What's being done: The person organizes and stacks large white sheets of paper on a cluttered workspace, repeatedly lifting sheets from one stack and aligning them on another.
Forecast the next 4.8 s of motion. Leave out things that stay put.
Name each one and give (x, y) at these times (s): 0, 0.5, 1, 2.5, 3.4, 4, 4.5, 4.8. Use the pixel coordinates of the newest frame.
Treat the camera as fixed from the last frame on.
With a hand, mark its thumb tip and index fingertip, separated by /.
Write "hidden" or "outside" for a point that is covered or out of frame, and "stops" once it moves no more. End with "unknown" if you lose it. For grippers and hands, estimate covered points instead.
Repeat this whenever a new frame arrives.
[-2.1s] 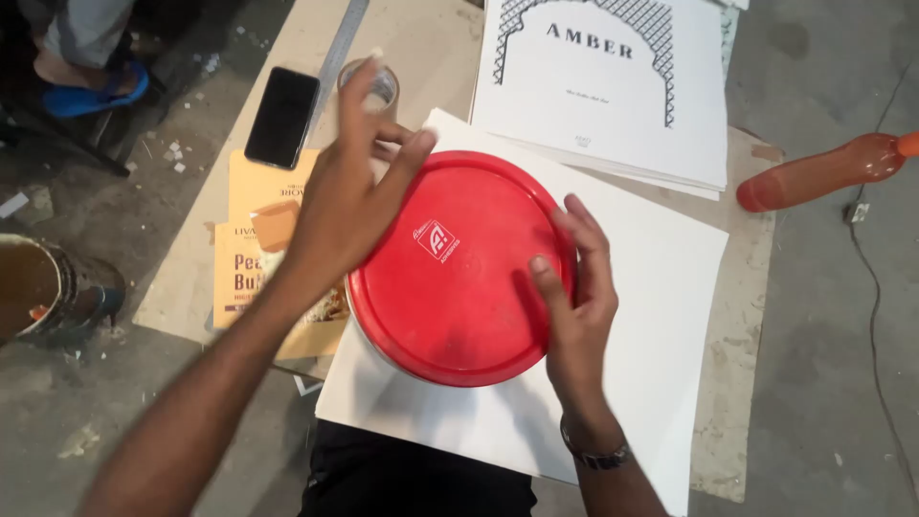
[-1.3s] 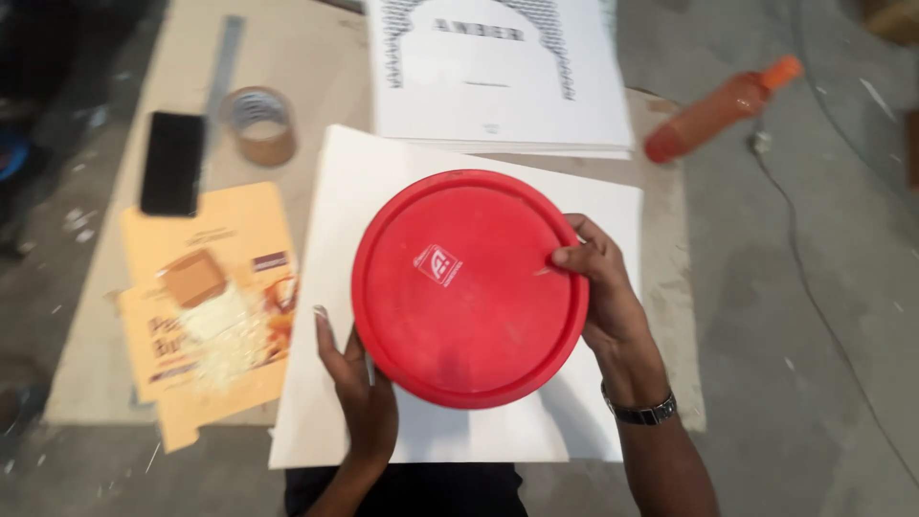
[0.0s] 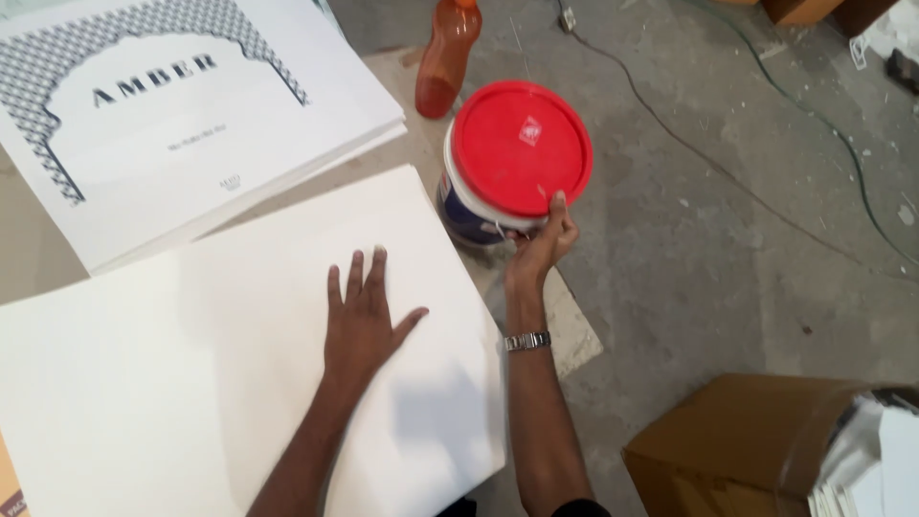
large white paper sheet: (251, 376) (251, 376) (254, 382) (227, 411) (275, 385) (251, 439) (258, 445) (250, 443)
left hand: (424, 314)/(376, 260) (367, 355)/(316, 298) outside outside outside outside outside outside
right hand: (563, 198)/(555, 205) (417, 297)/(445, 264) (377, 222)/(383, 182) (93, 314)/(82, 301) (97, 321)/(83, 288) (159, 287)/(154, 256) (158, 278)/(176, 246) (162, 273)/(175, 242)

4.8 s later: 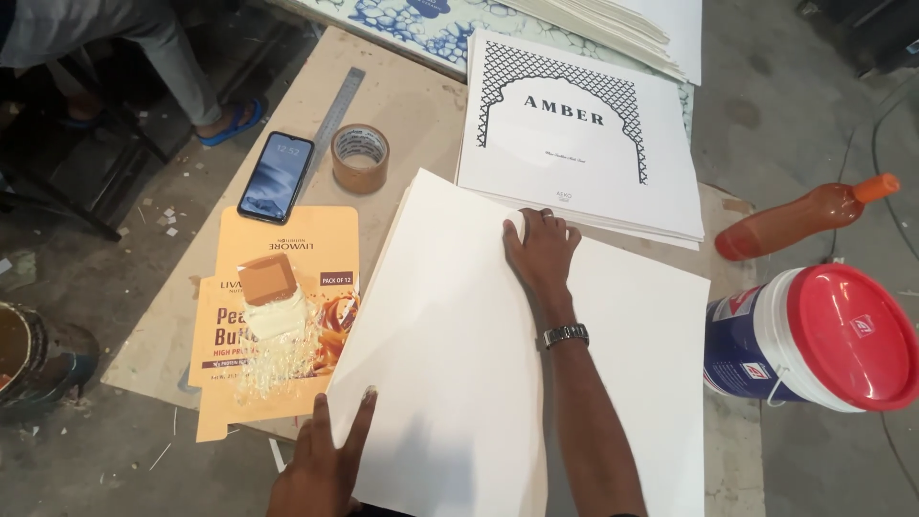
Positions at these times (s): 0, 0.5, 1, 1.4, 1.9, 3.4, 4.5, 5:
large white paper sheet: (524, 373) (547, 368) (531, 360) (551, 373) stops
left hand: (347, 496)/(376, 386) (370, 508)/(372, 393) (349, 474)/(321, 365) (334, 350)/(319, 318) (330, 354)/(317, 327) (312, 370)/(305, 350) (251, 370)/(275, 342) (414, 207)/(425, 191)
right hand: (508, 226)/(524, 213) (479, 260)/(497, 236) (437, 291)/(458, 253) (436, 292)/(462, 252) (437, 288)/(462, 249) (440, 286)/(465, 247) (443, 287)/(466, 244) (453, 286)/(477, 248)

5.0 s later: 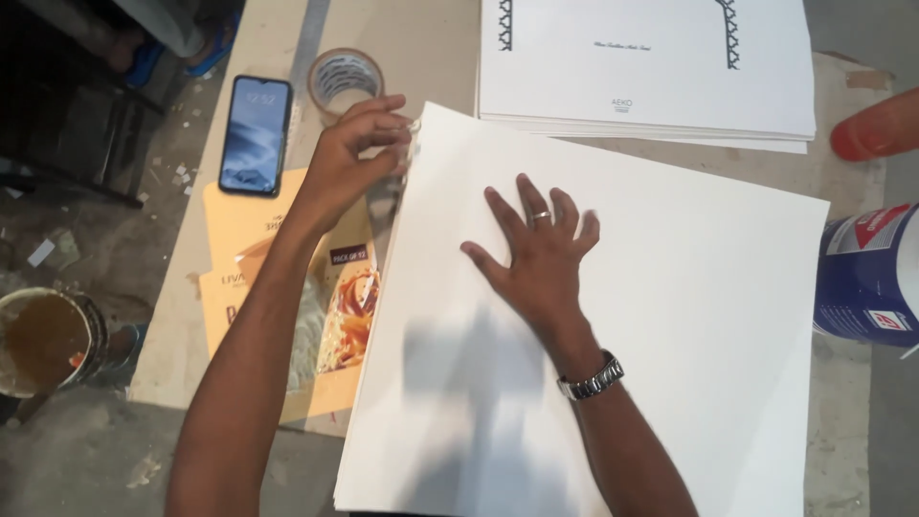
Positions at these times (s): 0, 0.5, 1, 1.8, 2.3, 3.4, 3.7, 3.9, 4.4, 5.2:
left hand: (401, 154)/(412, 130) (423, 122)/(436, 105) (410, 124)/(434, 96) (410, 117)/(433, 101) (392, 215)/(410, 204) (314, 480)/(332, 473) (290, 511)/outside (313, 496)/(334, 476) (308, 371)/(295, 327) (286, 398)/(299, 369)

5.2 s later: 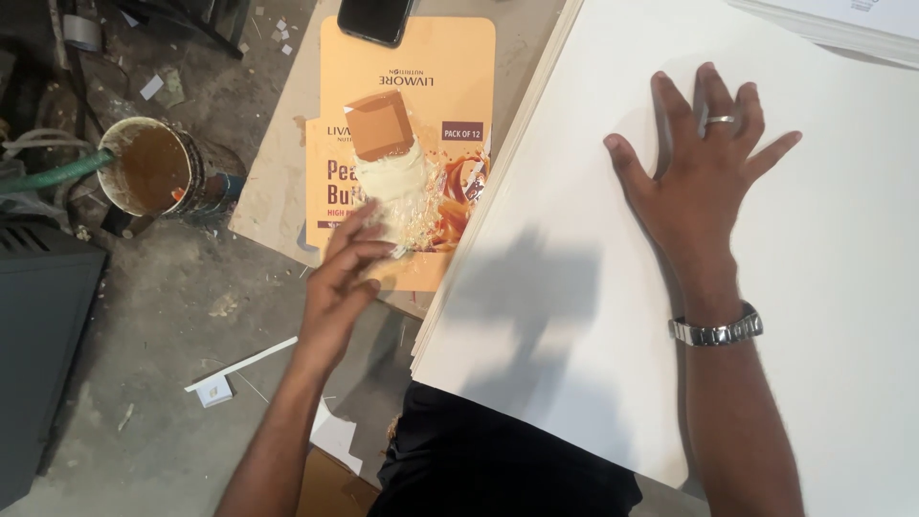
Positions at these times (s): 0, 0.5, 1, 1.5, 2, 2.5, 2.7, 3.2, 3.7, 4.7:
left hand: (382, 286)/(397, 259) (517, 75)/(544, 49) outside (509, 97)/(534, 85) (426, 321)/(443, 311) (391, 387)/(415, 376) (393, 391)/(405, 393) (517, 439)/(562, 387) (518, 432)/(544, 339) (535, 24)/(555, 18)
right hand: (608, 144)/(659, 84) (591, 152)/(635, 93) (595, 155)/(646, 95) (595, 152)/(646, 91) (595, 153)/(644, 92) (602, 166)/(646, 113) (600, 167)/(646, 111) (613, 179)/(656, 126) (574, 478)/(581, 358) (608, 431)/(610, 351)

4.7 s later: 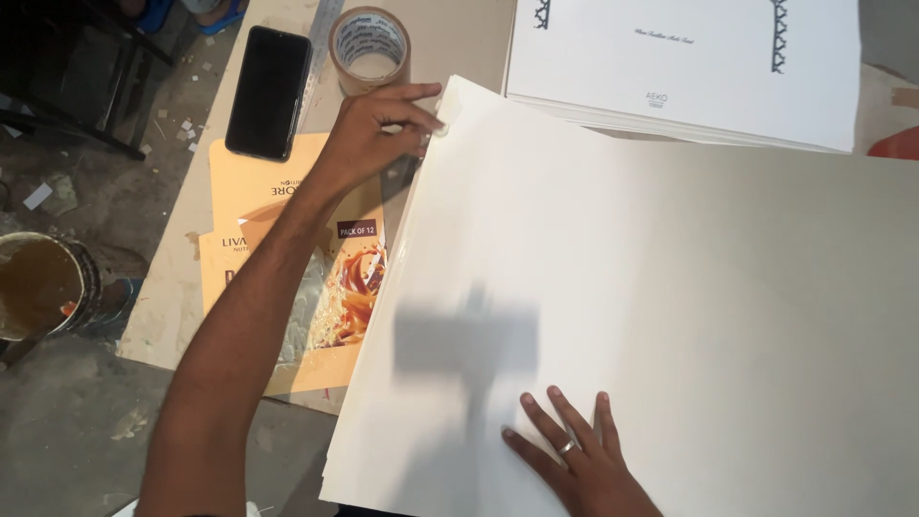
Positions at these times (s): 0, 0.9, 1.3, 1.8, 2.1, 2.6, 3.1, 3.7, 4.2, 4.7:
large white paper sheet: (617, 337) (605, 344) (669, 153) (729, 26) (711, 9) (685, 5) (689, 11) (702, 10) (692, 19) (679, 40)
left hand: (420, 129)/(438, 125) (340, 359)/(347, 362) (473, 456)/(446, 398) (465, 447)/(441, 384) (455, 451)/(445, 395) (456, 442)/(453, 394) (457, 444)/(453, 396) (451, 441)/(438, 391) (370, 391)/(302, 333) (353, 420)/(309, 381)
right hand: (512, 512)/(510, 427) outside/(517, 431) (614, 295)/(593, 246) (592, 80)/(616, 42) (616, 52)/(631, 70) (547, 124)/(619, 66) (558, 117)/(625, 59) stops

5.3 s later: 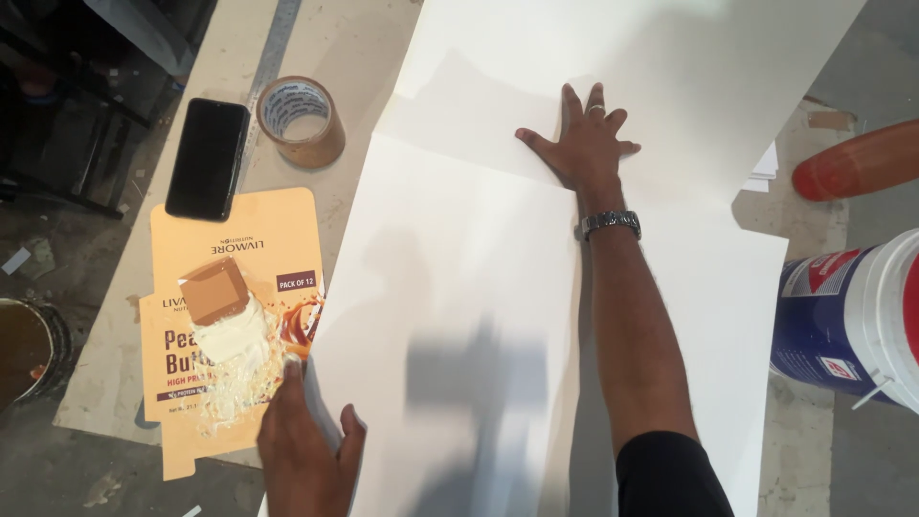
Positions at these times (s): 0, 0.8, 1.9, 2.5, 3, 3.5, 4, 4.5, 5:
large white paper sheet: (610, 86) (500, 341) (533, 374) (533, 374) (533, 374) (556, 374) (527, 377) (534, 369) (549, 365)
left hand: (350, 412)/(288, 366) (359, 395)/(329, 350) (258, 380)/(237, 349) (184, 402)/(217, 366) (357, 198)/(366, 158) (389, 175)/(369, 129) (370, 171)/(351, 118) (374, 170)/(342, 115) (331, 456)/(314, 390)
right hand: (516, 143)/(569, 92) (421, 254)/(435, 219) (440, 261)/(482, 205) (449, 252)/(491, 198) (450, 255)/(493, 197) (495, 238)/(540, 192) (691, 270)/(774, 276) (693, 270)/(762, 265) (640, 260)/(660, 225)

